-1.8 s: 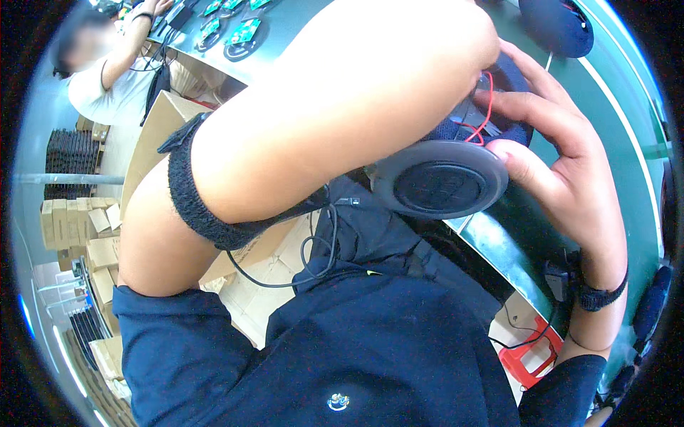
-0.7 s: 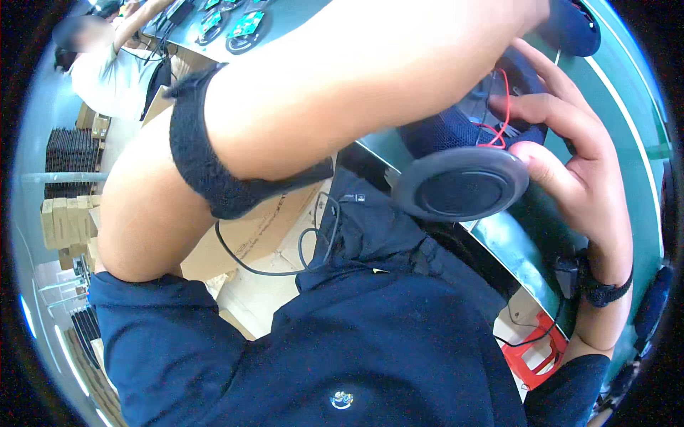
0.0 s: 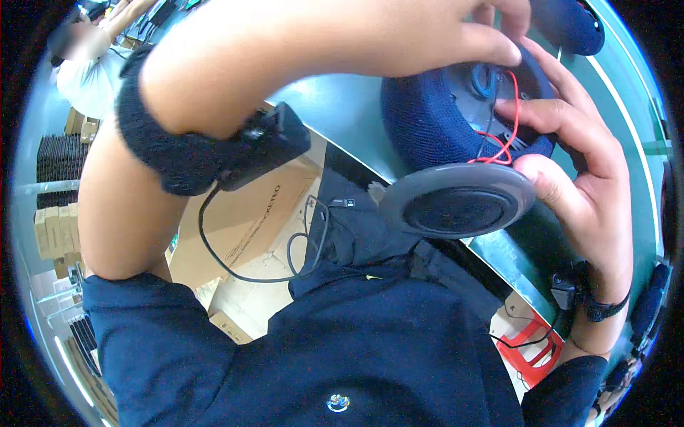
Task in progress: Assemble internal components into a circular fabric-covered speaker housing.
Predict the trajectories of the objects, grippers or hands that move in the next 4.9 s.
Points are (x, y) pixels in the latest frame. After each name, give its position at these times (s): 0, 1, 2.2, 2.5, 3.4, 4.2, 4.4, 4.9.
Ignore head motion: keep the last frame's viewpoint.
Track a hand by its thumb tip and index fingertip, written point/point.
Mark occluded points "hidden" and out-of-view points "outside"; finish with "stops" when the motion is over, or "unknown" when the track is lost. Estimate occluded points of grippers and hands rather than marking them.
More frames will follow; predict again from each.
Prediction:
navy fabric speaker housing: (465, 112) (488, 106) (463, 127) (456, 107) (511, 131) (526, 115) (503, 98) (627, 145)
round gray cover with circuit board: (456, 200) (445, 202) (542, 98) (524, 99) (541, 119) (508, 97) (479, 87) (644, 141)
black round rubber pad: (457, 209) (436, 210) (554, 106) (535, 108) (529, 123) (490, 82) outside (607, 79)
left hand: (498, 60)/(498, 31) (457, 92)/(473, 72) (512, 42)/(510, 50) outside/(464, 3) (510, 93)/(501, 73) (445, 46)/outside outside (610, 85)/(606, 74)
right hand: (515, 177)/(521, 118) (493, 184)/(513, 71) (510, 180)/(565, 59) (482, 155)/(541, 37) (473, 174)/(545, 52) (450, 162)/(508, 39) (413, 161)/(466, 39) (621, 148)/(645, 124)

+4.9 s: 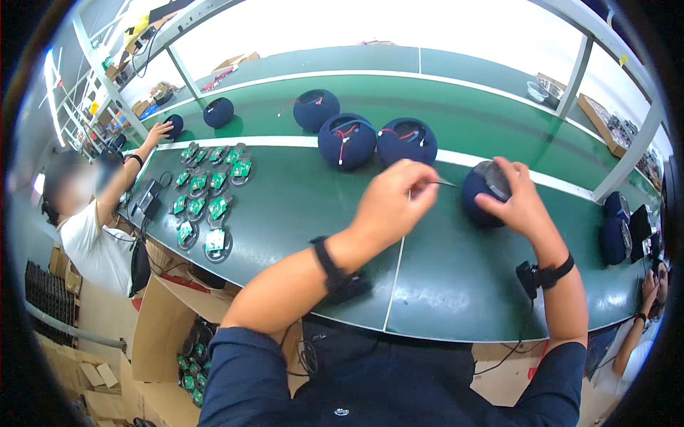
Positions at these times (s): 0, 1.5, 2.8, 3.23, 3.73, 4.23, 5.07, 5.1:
navy fabric speaker housing: (486, 194) (561, 159) stops
round gray cover with circuit board: (494, 180) (565, 144) (565, 144) (565, 144) (565, 144) (565, 144) hidden hidden
black round rubber pad: (436, 183) (491, 137) stops
navy fabric speaker housing: (316, 110) (319, 107) (299, 146) stops
navy fabric speaker housing: (218, 112) (218, 112) (242, 109) (244, 107) (368, 79) (484, 164) (476, 178) (474, 186)
round gray cover with circuit board: (217, 243) (217, 243) (217, 243) (217, 243) (217, 243) (217, 243) (266, 257) (271, 258)
left hand: (433, 191)/(430, 184) (305, 127)/(304, 105) (246, 118)/(231, 102) (249, 118)/(236, 105) (346, 125)/(341, 85) (399, 213)/(399, 180) (288, 271)/(249, 245) (294, 272)/(253, 245)
right hand: (481, 202)/(498, 160) (452, 181)/(456, 145) (465, 215)/(469, 171) (465, 217)/(467, 173) (447, 186)/(469, 117) (483, 187)/(507, 148) (492, 169)/(495, 149) (492, 177)/(493, 153)

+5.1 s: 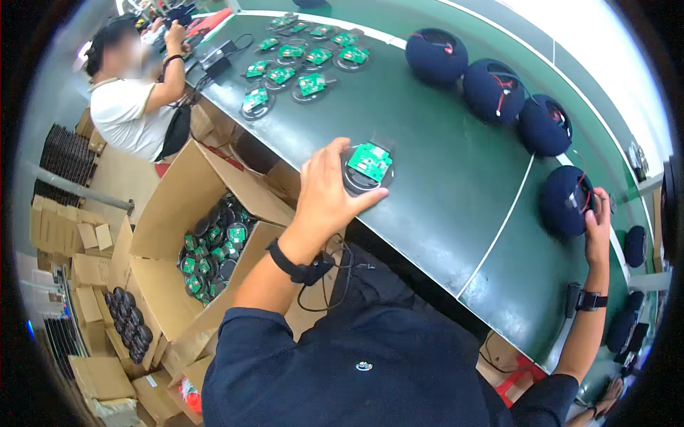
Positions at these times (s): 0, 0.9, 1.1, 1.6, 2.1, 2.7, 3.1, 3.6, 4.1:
navy fabric speaker housing: (568, 201) (498, 238) (483, 244) (483, 239) (488, 241) (495, 246) stops
round gray cover with circuit board: (368, 167) (409, 184) (413, 210) (422, 241) (456, 234) (498, 248) (501, 248) (506, 251) (496, 271)
left hand: (380, 192)/(344, 141) (392, 183)/(364, 144) (393, 211)/(368, 165) (417, 252)/(386, 201) (410, 210)/(360, 149) (457, 257)/(424, 201) (458, 260)/(435, 212) (456, 259)/(437, 218) (475, 290)/(485, 268)
right hand: (587, 205)/(594, 184) (495, 276)/(519, 235) (514, 256)/(512, 241) (505, 268)/(511, 253) (492, 254)/(492, 241) (488, 265)/(491, 254) (491, 266)/(497, 256) (490, 265)/(498, 254) (496, 293)/(510, 276)

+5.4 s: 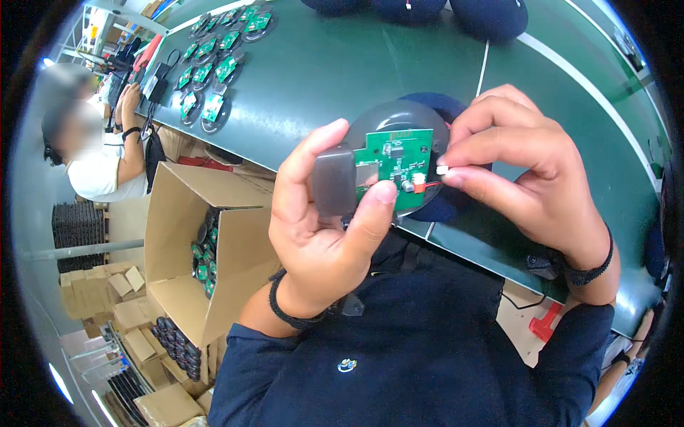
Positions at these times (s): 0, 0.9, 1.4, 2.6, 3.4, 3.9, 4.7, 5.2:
navy fabric speaker housing: (440, 158) (440, 158) (440, 158) (440, 158) (440, 158) (441, 140) (410, 147) (413, 125)
round gray cover with circuit board: (395, 160) (413, 145) (417, 149) (412, 128) (430, 116) (443, 123) (401, 128) (404, 119)
black round rubber pad: hidden hidden hidden hidden (434, 101) (444, 120) (401, 150) (288, 79)
left hand: (386, 191)/(324, 117) (402, 174)/(340, 90) (408, 172)/(360, 94) (388, 134)/(351, 77) (399, 138)/(404, 101) (401, 145)/(409, 82) (410, 155)/(393, 143) (254, 84)/(255, 75)
right hand: (459, 183)/(458, 167) (458, 179)/(462, 159) (456, 174)/(461, 158) (456, 141)/(449, 77) (471, 138)/(469, 59) (437, 181)/(456, 66) (396, 191)/(403, 94) (387, 168)/(398, 92)

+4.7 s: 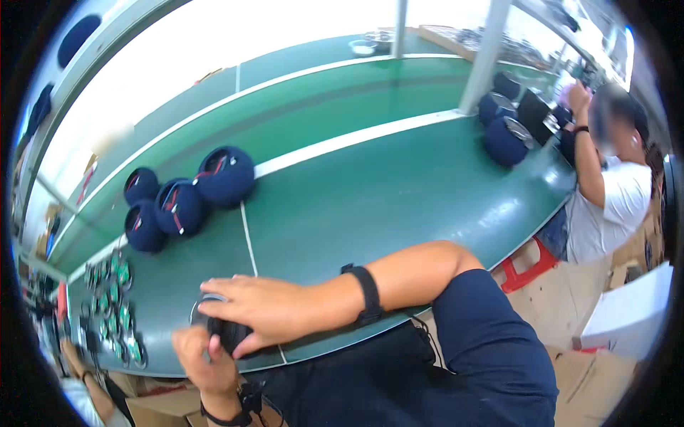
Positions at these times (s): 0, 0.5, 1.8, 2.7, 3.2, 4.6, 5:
navy fabric speaker housing: (227, 326) (224, 311) (347, 121) (361, 102) (359, 98) (277, 169) (277, 169)
round gray cover with circuit board: (217, 318) (222, 313) (342, 107) (362, 91) (362, 85) (259, 171) (259, 171)
black round rubber pad: (221, 332) (159, 317) (282, 138) (274, 148) stops
navy fabric speaker housing: (141, 186) (141, 186) (141, 186) (178, 167) (177, 148) (259, 306) (252, 307)
round gray cover with circuit board: (136, 351) (136, 351) (136, 351) (136, 351) (136, 351) (135, 345) (164, 347)
left hand: (218, 336)/(209, 335) (144, 330)/(141, 323) (297, 143)/(291, 140) (171, 150)/(167, 148) (175, 160)/(167, 147) (146, 337)/(128, 338) (159, 330)/(157, 322)
right hand: (245, 350)/(202, 302) (232, 341)/(205, 298) (337, 122)/(359, 92) (353, 102)/(387, 78) (362, 83)/(396, 58) (273, 299)/(274, 290) (252, 308)/(235, 302)

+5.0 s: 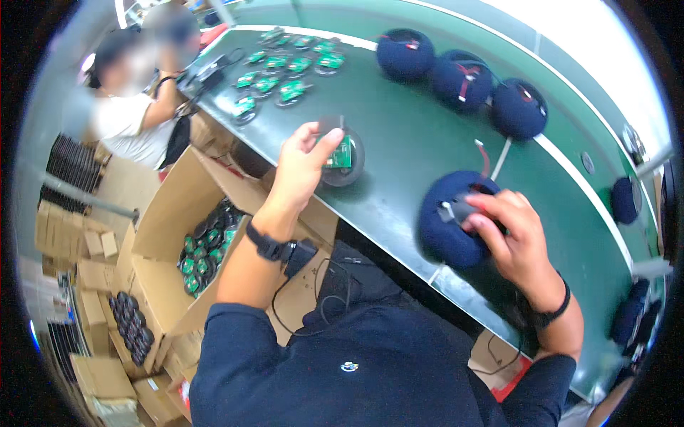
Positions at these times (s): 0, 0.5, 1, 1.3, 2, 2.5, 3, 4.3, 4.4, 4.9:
round gray cover with circuit board: (338, 154) (449, 189) (477, 193) (491, 200) (494, 214) (491, 205) (486, 210) (489, 208) (489, 208) (462, 255)
left hand: (337, 134)/(336, 126) (403, 169)/(380, 127) (425, 190)/(408, 139) (441, 207)/(416, 145) (441, 232)/(425, 178) (441, 214)/(415, 154) (440, 224)/(428, 173) (441, 226)/(424, 178) (442, 225)/(422, 175) (431, 272)/(402, 234)
right hand: (473, 222)/(468, 202) (486, 213)/(479, 203) (480, 221)/(470, 196) (476, 226)/(476, 226) (476, 228)/(480, 229) (473, 225)/(476, 219) (476, 231)/(478, 223) (477, 228)/(485, 224) (476, 229)/(485, 225) (485, 202)/(483, 182)

